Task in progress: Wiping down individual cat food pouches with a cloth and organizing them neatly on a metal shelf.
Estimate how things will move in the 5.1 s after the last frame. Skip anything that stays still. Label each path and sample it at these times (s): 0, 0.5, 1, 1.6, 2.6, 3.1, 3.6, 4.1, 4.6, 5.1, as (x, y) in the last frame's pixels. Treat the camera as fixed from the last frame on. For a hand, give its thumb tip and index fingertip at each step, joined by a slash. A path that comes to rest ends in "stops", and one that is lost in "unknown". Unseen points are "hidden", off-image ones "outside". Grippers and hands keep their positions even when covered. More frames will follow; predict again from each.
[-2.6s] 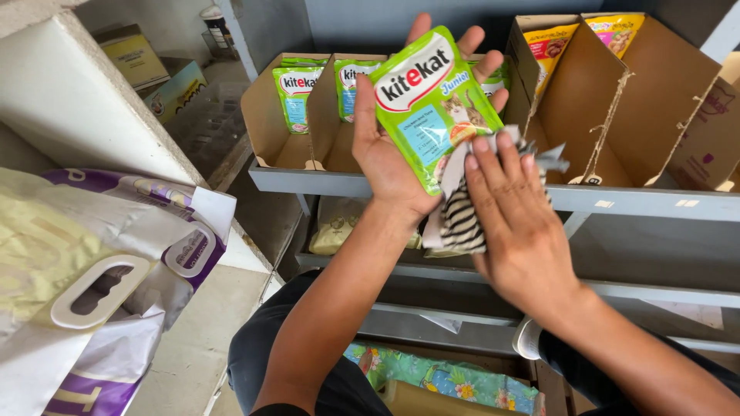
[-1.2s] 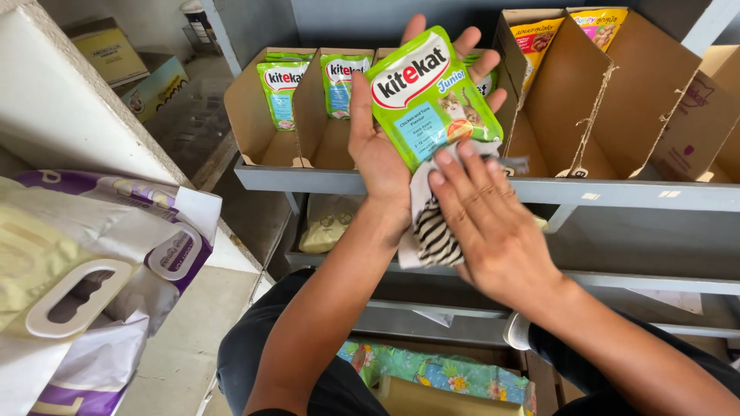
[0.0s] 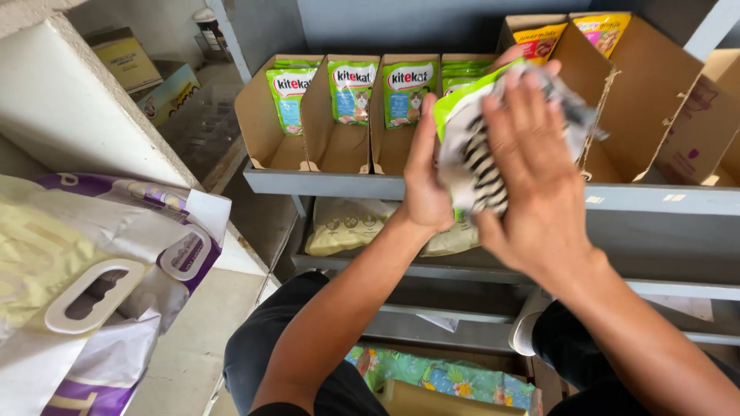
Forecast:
green Kitekat Junior pouch: (474, 121) (487, 115) (476, 107) (487, 94) (470, 114) (488, 120) (478, 117) (490, 121) (481, 114) (476, 116)
black and white striped cloth: (499, 148) (486, 161) (477, 167) (533, 178) (494, 150) (477, 181) (501, 159) (488, 180) (478, 189) (495, 172)
left hand: (426, 102)/(504, 64) (443, 114)/(493, 77) (436, 96)/(500, 53) (445, 96)/(438, 22) (426, 103)/(491, 80) (456, 103)/(535, 87) (424, 94)/(502, 85) (429, 96)/(517, 78) (420, 94)/(521, 56) (436, 104)/(492, 86)
right hand: (470, 203)/(478, 106) (472, 198)/(471, 109) (468, 214)/(458, 119) (509, 169)/(517, 132) (473, 202)/(471, 114) (467, 228)/(455, 135) (464, 217)/(484, 116) (470, 225)/(475, 128) (465, 232)/(457, 146) (467, 227)/(484, 125)

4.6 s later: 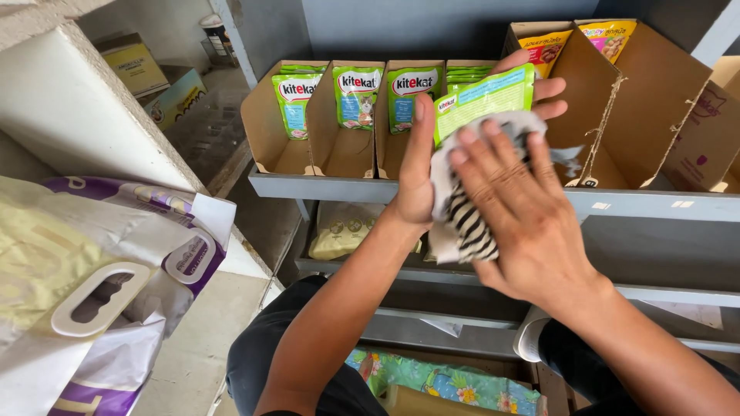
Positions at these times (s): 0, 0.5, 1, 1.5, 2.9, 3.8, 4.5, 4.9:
green Kitekat Junior pouch: (486, 116) (481, 118) (498, 115) (466, 120) (466, 117) (464, 111) (448, 106) (443, 103)
black and white striped cloth: (483, 191) (500, 173) (483, 191) (488, 190) (493, 171) (464, 205) (462, 208) (465, 201)
left hand: (426, 97)/(526, 58) (441, 106)/(497, 88) (450, 101)/(525, 71) (422, 86)/(501, 44) (432, 86)/(507, 43) (428, 91)/(492, 46) (405, 80)/(472, 31) (388, 75)/(457, 24)
right hand: (469, 234)/(462, 148) (472, 229)/(489, 127) (465, 232)/(461, 146) (458, 241)/(470, 145) (476, 222)/(477, 131) (461, 242)/(435, 166) (466, 247)/(434, 172) (470, 240)/(439, 165)

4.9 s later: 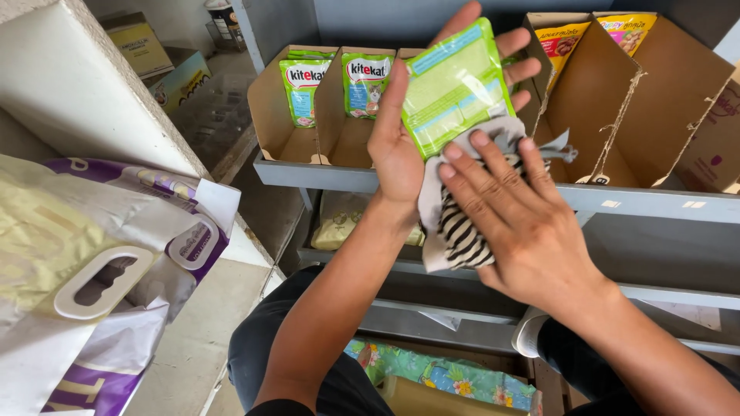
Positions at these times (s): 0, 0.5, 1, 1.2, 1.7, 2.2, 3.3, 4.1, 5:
green Kitekat Junior pouch: (458, 95) (444, 96) (422, 88) (416, 91) (416, 98) (413, 95) (231, 53) (199, 63) (237, 87)
black and white striped cloth: (476, 196) (487, 186) (459, 213) (478, 194) (469, 206) (458, 213) (494, 230) (487, 224) (485, 224)
left hand: (402, 63)/(476, 11) (377, 65)/(456, 3) (347, 62)/outside (348, 61)/outside (357, 63)/(427, 1) (358, 53)/(424, 2) (220, 21)/outside (266, 43)/(254, 33) unknown
right hand: (480, 236)/(451, 158) (482, 231)/(464, 149) (465, 243)/(447, 167) (469, 230)/(465, 155) (464, 245)/(464, 163) (468, 247)/(449, 174) (481, 219)/(487, 161) (471, 207)/(503, 176) (472, 200)/(503, 169)

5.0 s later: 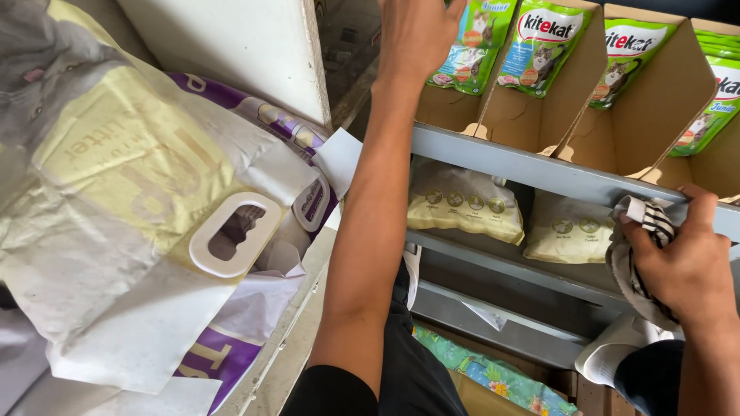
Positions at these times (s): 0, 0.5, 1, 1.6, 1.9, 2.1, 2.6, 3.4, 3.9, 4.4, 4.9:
green Kitekat Junior pouch: (485, 28) (478, 45) (480, 44) (483, 37) stops
black and white striped cloth: (638, 254) (645, 253) (645, 254) (642, 253) (644, 256) (643, 256) (642, 254) (644, 255) (612, 240) (592, 236) (602, 240)
right hand: (629, 223)/(687, 196) (633, 227)/(691, 201) (634, 231)/(691, 200) (631, 227)/(692, 198) (633, 228)/(692, 200) (632, 229)/(689, 200) (634, 233)/(685, 205) (636, 232)/(690, 202) (599, 223)/(638, 186) (587, 222)/(620, 183) (599, 230)/(635, 189)

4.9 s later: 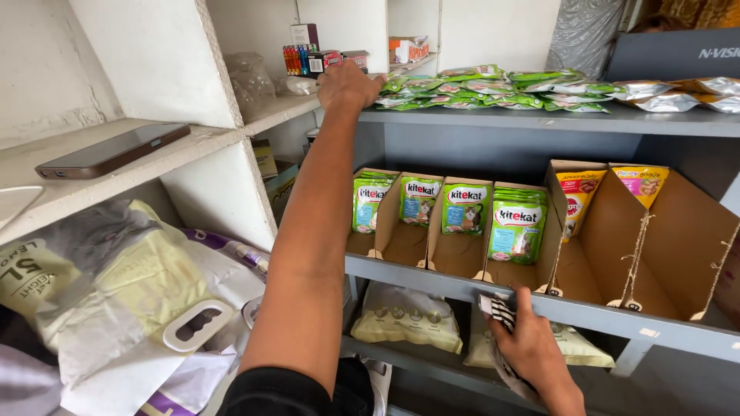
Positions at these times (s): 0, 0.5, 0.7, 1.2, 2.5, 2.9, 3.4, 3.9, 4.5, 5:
black and white striped cloth: (501, 333) (501, 330) (513, 332) (636, 284) (544, 287) (541, 298) (558, 287) (542, 304) (537, 306) (543, 301)
green Kitekat Junior pouch: (385, 87) (379, 74) (374, 50) (451, 192) (526, 262) (534, 270) (539, 280) (544, 282) (537, 266) (533, 288)
left hand: (384, 80)/(352, 88) (379, 85)/(361, 71) (373, 67)/(373, 57) (414, 191)/(463, 167) (502, 255)/(557, 220) (527, 254)/(578, 233) (529, 261)/(578, 253) (547, 270)/(579, 251) (513, 252)/(580, 227) (524, 262)/(570, 257)
right hand: (494, 324)/(513, 290) (494, 320)/(513, 288) (503, 306)/(514, 278) (673, 255)/(653, 251) (512, 328)/(525, 264) (513, 334)/(523, 269) (533, 335)/(547, 260) (521, 341)/(531, 273) (522, 343)/(531, 273) (529, 337)/(538, 266)

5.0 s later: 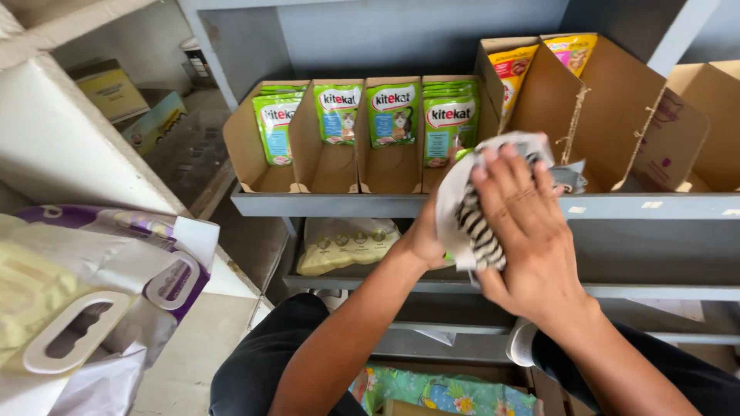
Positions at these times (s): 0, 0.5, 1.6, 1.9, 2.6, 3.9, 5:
black and white striped cloth: (486, 206) (478, 214) (462, 226) (481, 213) (488, 200) (469, 230) (449, 259)
green Kitekat Junior pouch: (472, 191) (481, 178) (464, 174) (473, 177) (472, 183) (456, 174) (443, 160)
left hand: (460, 163)/(507, 147) (462, 147)/(513, 133) (424, 144)/(502, 113) (423, 144)/(514, 117) (453, 165)/(495, 134) (420, 150)/(491, 101) (394, 134)/(472, 88)
right hand: (473, 248)/(477, 168) (468, 266)/(462, 177) (457, 269)/(454, 188) (466, 257)/(471, 175) (468, 251)/(471, 166) (464, 266)/(475, 178) (449, 277)/(426, 223)

